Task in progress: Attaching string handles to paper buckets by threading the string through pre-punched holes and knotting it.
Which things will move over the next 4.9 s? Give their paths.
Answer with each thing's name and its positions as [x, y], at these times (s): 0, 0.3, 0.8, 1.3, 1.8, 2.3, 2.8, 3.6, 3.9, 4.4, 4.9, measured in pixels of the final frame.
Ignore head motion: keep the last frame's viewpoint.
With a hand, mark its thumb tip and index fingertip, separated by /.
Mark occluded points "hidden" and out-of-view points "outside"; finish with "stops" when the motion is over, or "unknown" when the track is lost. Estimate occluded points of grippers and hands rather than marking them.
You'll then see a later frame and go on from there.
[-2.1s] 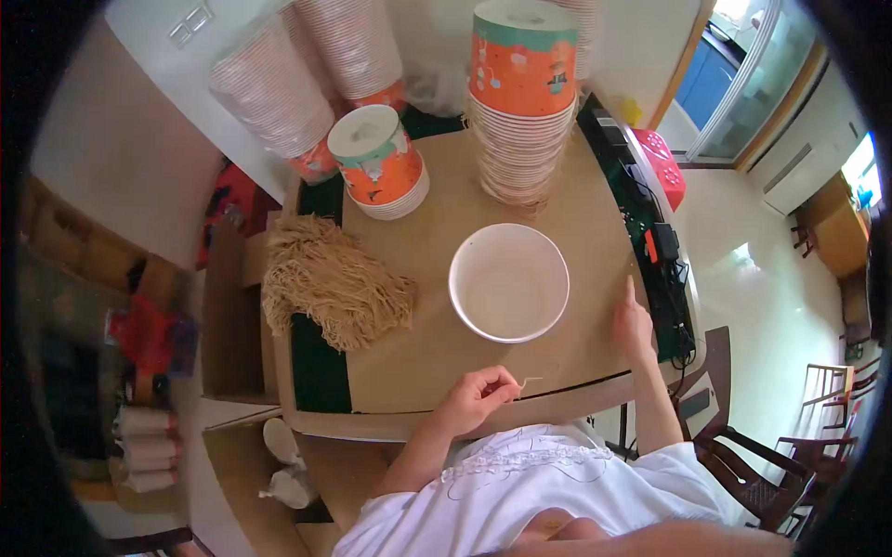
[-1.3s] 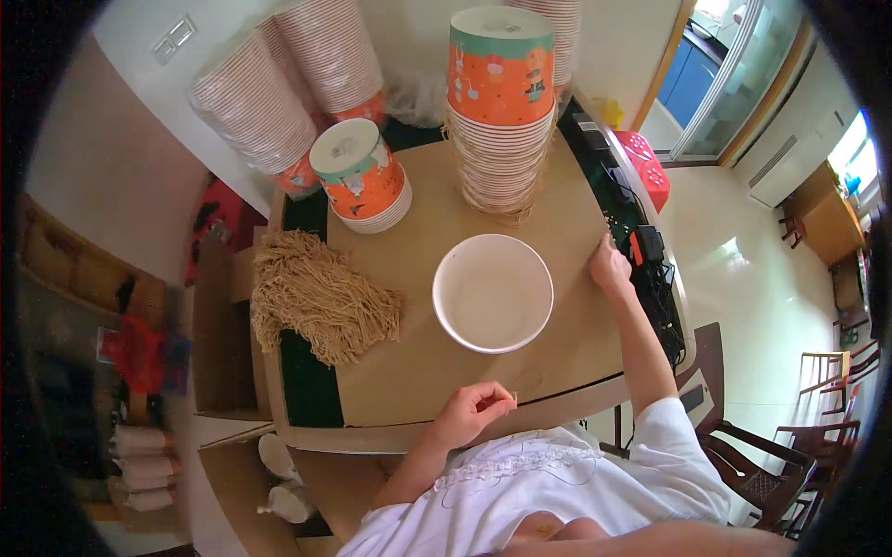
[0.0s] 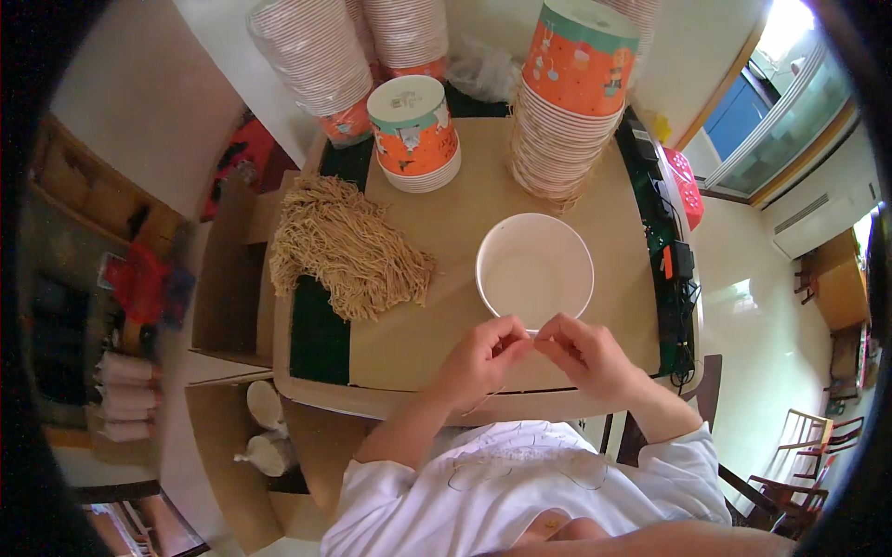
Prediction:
orange paper bucket with white interior: [534, 272] [534, 272] [534, 272] [534, 281] [546, 286] [556, 272] [553, 315] [553, 315] [563, 310] [561, 307] [559, 314]
piece of tan string: [498, 384] [508, 354] [549, 289] [525, 262] [525, 324] [495, 332] [536, 274] [552, 251] [550, 258] [551, 258] [540, 273]
left hand: [526, 342]/[522, 350] [524, 308]/[518, 308] [491, 227]/[498, 214] [503, 246]/[517, 236] [510, 253]/[516, 247] [514, 244]/[518, 244] [533, 244]/[535, 249] [556, 266]/[551, 271] [553, 268]/[546, 273] [540, 257]/[534, 263] [545, 273]/[547, 268]
right hand: [549, 346]/[549, 344] [540, 310]/[540, 307] [519, 246]/[522, 254] [522, 249]/[525, 258] [527, 253]/[525, 265] [504, 290]/[499, 280] [544, 254]/[547, 258] [567, 220]/[566, 217] [565, 246]/[557, 233] [561, 249]/[566, 251] [559, 260]/[556, 260]

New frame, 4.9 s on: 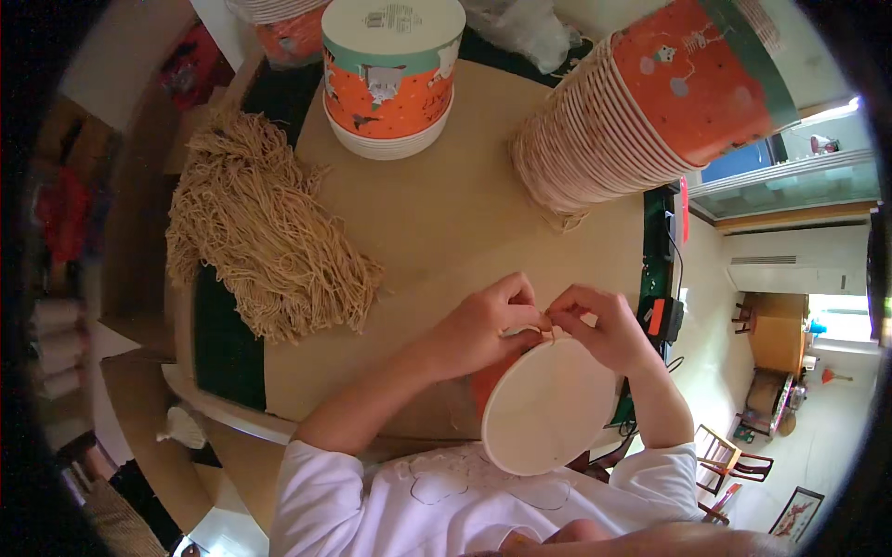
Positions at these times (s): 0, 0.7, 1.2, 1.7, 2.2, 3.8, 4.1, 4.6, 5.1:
orange paper bucket with white interior: [546, 402] [537, 413] [535, 413] [533, 413] [536, 413] [540, 409] [539, 411] [538, 414] [534, 417]
piece of tan string: [530, 330] [553, 343] [553, 341] [554, 342] [550, 350] [545, 336] [543, 336] [546, 345] [539, 350]
left hand: [538, 336]/[542, 329] [550, 329]/[547, 336] [556, 330]/[552, 339] [547, 338]/[551, 341] [540, 341]/[543, 340] [533, 320]/[531, 318] [534, 316]/[535, 315] [537, 326]/[544, 309] [537, 330]/[542, 306]
right hand: [558, 319]/[554, 314] [567, 343]/[573, 338] [563, 345]/[571, 340] [561, 354]/[564, 339] [576, 339]/[572, 322] [554, 328]/[550, 327] [549, 341]/[547, 345] [555, 342]/[551, 345] [536, 344]/[535, 349]

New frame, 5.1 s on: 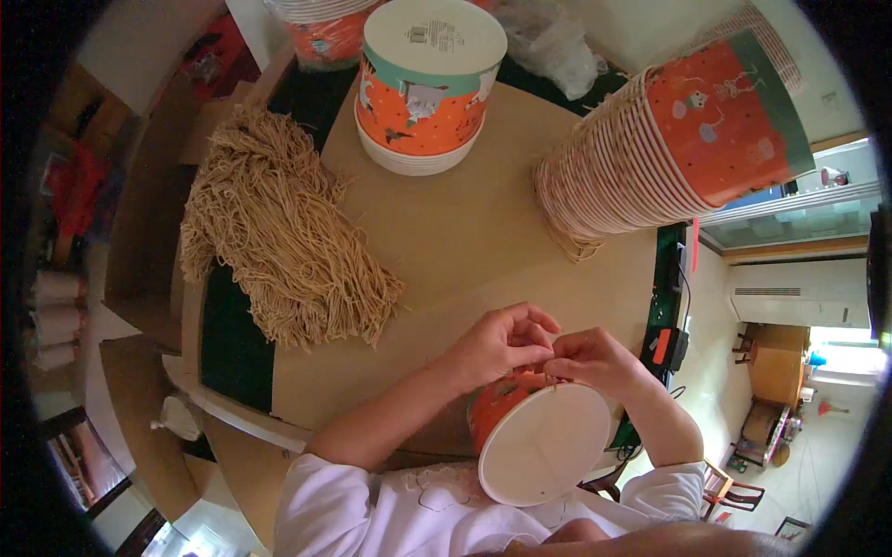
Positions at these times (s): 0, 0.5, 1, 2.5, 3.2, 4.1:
piece of tan string: [549, 373] [548, 368] [553, 372] [555, 351] [552, 357] [545, 340]
left hand: [549, 354]/[556, 332] [544, 351]/[547, 349] [549, 357]/[550, 354] [545, 334]/[541, 337] [545, 331]/[546, 331] [535, 314]/[530, 315]
right hand: [547, 367]/[545, 372] [551, 367]/[551, 372] [553, 368]/[556, 374] [559, 345]/[560, 337] [552, 350]/[551, 341] [559, 380]/[560, 374]

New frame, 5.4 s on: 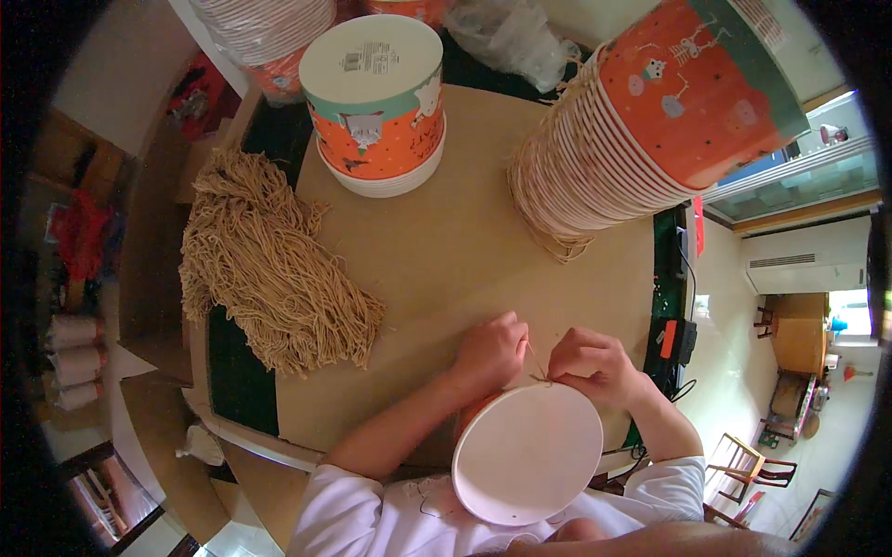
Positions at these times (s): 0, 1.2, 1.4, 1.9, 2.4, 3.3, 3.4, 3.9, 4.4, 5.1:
orange paper bucket with white interior: [527, 451] [508, 442] [493, 443] [457, 446] [500, 459] [500, 459] [500, 459] [500, 459] [500, 459] [496, 449]
piece of tan string: [535, 361] [533, 336] [530, 341] [548, 388] [523, 523] [520, 518] [515, 516] [506, 511] [519, 505] [509, 487]
left hand: [524, 339]/[518, 340] [465, 384]/[449, 337] [457, 451]/[430, 407] [406, 425]/[412, 407] [549, 459]/[570, 442] [518, 532]/[532, 523] [517, 533]/[530, 525] [520, 522]/[520, 513] [518, 538]/[513, 527] [481, 382]/[504, 374]
right hand: [553, 382]/[555, 378] [590, 423]/[595, 419] [578, 435]/[583, 431] [611, 428]/[611, 425] [642, 488]/[631, 491] [557, 486]/[584, 442] [576, 482]/[593, 442] [516, 505]/[513, 504] [520, 453]/[516, 458] [498, 407]/[492, 414]

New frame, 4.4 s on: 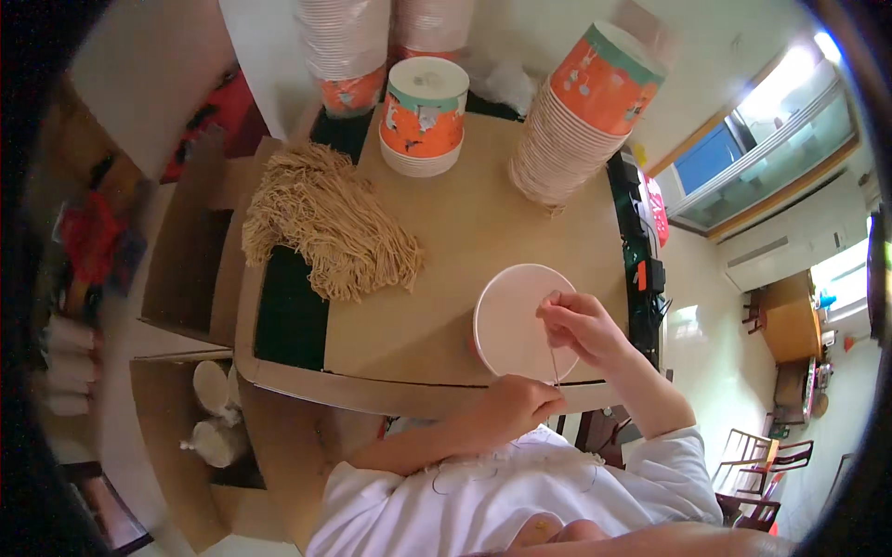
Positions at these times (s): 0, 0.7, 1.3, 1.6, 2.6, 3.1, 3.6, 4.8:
orange paper bucket with white interior: [525, 324] [524, 333] [540, 342] [539, 343] [541, 343] [543, 343] [547, 343] [560, 335]
piece of tan string: [553, 362] [541, 356] [555, 357] [560, 359] [557, 359] [566, 362] [523, 323] [532, 308]
left hand: [560, 408]/[552, 405] [507, 273]/[521, 266] [504, 293]/[522, 282] [501, 296]/[518, 284] [504, 297]/[519, 286] [505, 290]/[510, 285] [508, 299]/[522, 288] [526, 302]/[520, 305]
right hand: [544, 309]/[542, 317] [521, 291]/[517, 302] [524, 305]/[520, 315] [525, 305]/[521, 317] [521, 307]/[517, 317] [525, 304]/[520, 315] [524, 306]/[517, 314] [540, 317]/[535, 325]

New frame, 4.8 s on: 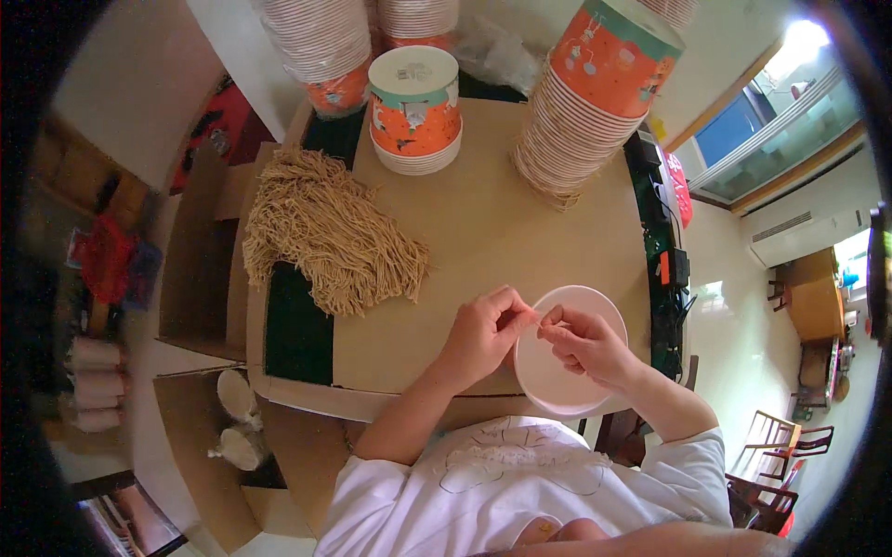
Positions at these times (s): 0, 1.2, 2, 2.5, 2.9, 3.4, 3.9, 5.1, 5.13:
piece of tan string: [539, 323] [532, 317] [523, 320] [521, 333] [535, 329] [540, 318] [545, 319] [542, 309] [542, 309]
left hand: [532, 315]/[526, 319] [517, 305]/[528, 294] [521, 306]/[520, 305] [529, 297]/[533, 305] [540, 289]/[544, 294] [547, 280]/[548, 282] [540, 315]/[540, 312] [545, 305]/[546, 299] [544, 303]/[546, 298]
right hand: [548, 332]/[544, 339] [539, 321]/[538, 326] [545, 350]/[540, 338] [527, 298]/[525, 291] [552, 297]/[556, 296] [549, 296]/[550, 301] [558, 298]/[557, 297] stops

